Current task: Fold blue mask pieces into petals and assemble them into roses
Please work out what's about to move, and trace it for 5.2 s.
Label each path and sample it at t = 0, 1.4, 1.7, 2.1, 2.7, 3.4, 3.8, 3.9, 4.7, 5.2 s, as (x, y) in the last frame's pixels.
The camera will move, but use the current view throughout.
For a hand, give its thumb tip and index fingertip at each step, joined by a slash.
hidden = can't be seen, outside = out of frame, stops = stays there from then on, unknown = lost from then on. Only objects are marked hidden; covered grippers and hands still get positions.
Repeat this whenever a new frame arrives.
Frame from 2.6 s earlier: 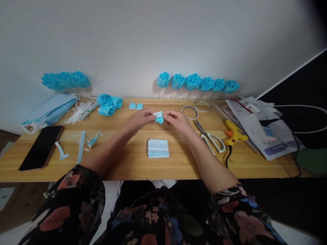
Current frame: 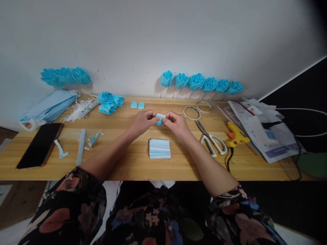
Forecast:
folded blue mask petal with white edge: (160, 119) (161, 115) (161, 117) (160, 117) (159, 116) (158, 116) (160, 116) (160, 115) (160, 117) (154, 114)
left hand: (160, 118)/(155, 121) (157, 117)/(158, 118) (158, 117)/(159, 118) (158, 115)/(159, 117) (159, 116)/(156, 118) (156, 115)/(154, 118) (159, 117)/(157, 119) (160, 118)/(158, 119) (160, 118)/(159, 119) (152, 112)/(151, 115)
right hand: (162, 119)/(165, 122) (162, 119)/(161, 120) (162, 119)/(161, 121) (162, 119)/(162, 121) (163, 118)/(165, 122) (166, 115)/(165, 114) (163, 118)/(162, 120) (162, 118)/(161, 120) (163, 119)/(161, 120) (166, 111)/(165, 113)

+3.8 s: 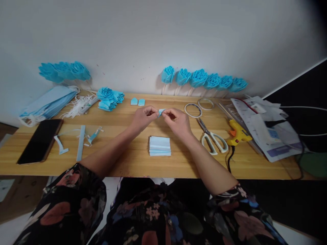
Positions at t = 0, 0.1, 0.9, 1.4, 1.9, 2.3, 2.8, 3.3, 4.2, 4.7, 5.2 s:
folded blue mask petal with white edge: (160, 112) (161, 112) (160, 114) (155, 110) (157, 108) (152, 103) (155, 107) (157, 109) (159, 112) stops
left hand: (160, 114)/(157, 116) (160, 114)/(158, 116) (160, 115)/(159, 116) (152, 109)/(151, 112) (153, 109)/(154, 110) (146, 101)/(143, 105) (152, 105)/(150, 109) (154, 106)/(151, 110) (156, 110)/(154, 113) (156, 108)/(155, 112) (158, 112)/(159, 113)
right hand: (163, 115)/(162, 117) (163, 115)/(162, 117) (164, 116)/(162, 117) (167, 108)/(165, 110) (89, 127)/(96, 132) (127, 101)/(120, 97) (164, 106)/(161, 106) (159, 115)/(157, 111) (165, 108)/(162, 111) (164, 110)/(163, 113) (161, 112)/(160, 113)

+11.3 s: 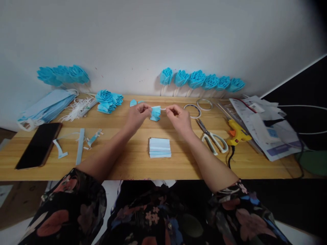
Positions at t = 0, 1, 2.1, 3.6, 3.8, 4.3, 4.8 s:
folded blue mask petal with white edge: (155, 113) (47, 84) (168, 96) (170, 115) (172, 112) (172, 114) (171, 115)
folded blue mask petal: hidden (154, 119) (154, 119) (164, 109) (164, 107) (165, 117) (166, 119)
left hand: (151, 109)/(150, 111) (37, 83)/(28, 88) (148, 105)/(149, 107) (162, 107)/(163, 106) (162, 107)/(163, 106) (166, 113)/(165, 109) (166, 113)/(166, 108)
right hand: (166, 111)/(164, 113) (86, 135)/(88, 140) (171, 98)/(172, 100) (174, 113)/(173, 113) (178, 110)/(176, 111) (176, 112)/(175, 113) (175, 113)/(174, 114)

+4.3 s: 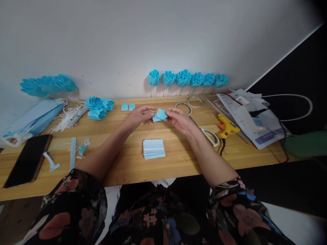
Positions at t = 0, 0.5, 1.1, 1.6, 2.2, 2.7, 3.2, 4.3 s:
folded blue mask petal: (156, 118) (157, 119) (155, 118) (158, 111) (154, 109) (156, 109) (158, 110) (159, 112)
left hand: (156, 114)/(156, 110) (156, 114)/(157, 109) (156, 113)/(156, 107) (157, 112)/(156, 118) (152, 109)/(150, 115) (156, 109)/(152, 115) (156, 111)/(153, 117) (158, 114)/(154, 119)
right hand: (165, 112)/(165, 113) (164, 113)/(164, 114) (164, 113)/(164, 113) (168, 109)/(168, 110) (169, 108)/(168, 109) (161, 115)/(162, 104) (161, 114)/(162, 103) (160, 115)/(158, 109)

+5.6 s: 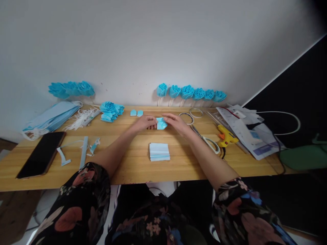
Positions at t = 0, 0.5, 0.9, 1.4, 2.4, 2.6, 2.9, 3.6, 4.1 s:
right hand: (163, 119)/(161, 116) (164, 120)/(161, 116) (165, 118)/(162, 116) (163, 121)/(162, 116) (165, 119)/(163, 116) (165, 119)/(163, 116) (165, 119)/(163, 116) (163, 119)/(163, 122) (165, 119)/(164, 118)

